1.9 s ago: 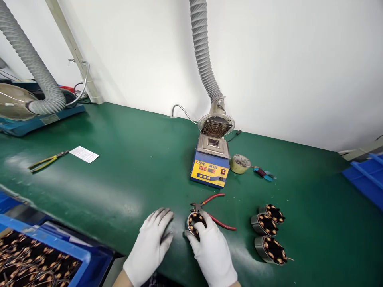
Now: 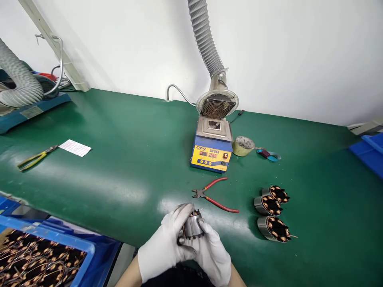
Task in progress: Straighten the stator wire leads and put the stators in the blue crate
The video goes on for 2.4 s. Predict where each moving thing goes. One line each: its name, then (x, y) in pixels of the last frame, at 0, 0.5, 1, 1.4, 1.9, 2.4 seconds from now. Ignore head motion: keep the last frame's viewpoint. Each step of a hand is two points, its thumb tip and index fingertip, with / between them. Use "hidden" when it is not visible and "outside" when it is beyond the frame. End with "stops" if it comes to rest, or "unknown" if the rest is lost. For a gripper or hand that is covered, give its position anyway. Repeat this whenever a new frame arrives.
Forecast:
left hand: (190, 245)/(192, 208) (184, 204)/(187, 199) (185, 214)/(182, 193) (186, 202)/(184, 207) (173, 198)/(174, 201) (174, 195)/(175, 192)
right hand: (198, 218)/(184, 214) (200, 216)/(186, 213) (207, 210)/(187, 210) (203, 215)/(185, 220) (187, 236)/(187, 211) (178, 230)/(188, 222)

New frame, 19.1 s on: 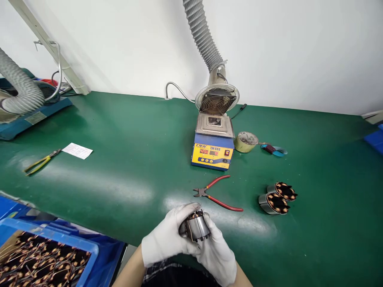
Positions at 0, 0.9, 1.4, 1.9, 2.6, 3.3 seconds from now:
steel stator with copper windings: (197, 226) (200, 224) (203, 231) (195, 226) (187, 221) (187, 222)
left hand: (197, 250)/(201, 209) (182, 212)/(179, 193) (177, 194)/(178, 192) (173, 199)/(175, 192) (186, 205)/(183, 203) (176, 197)/(182, 194)
right hand: (203, 213)/(187, 213) (205, 211)/(186, 211) (204, 212)/(186, 224) (182, 235)/(190, 210) (178, 227)/(190, 215) (179, 226)/(189, 216)

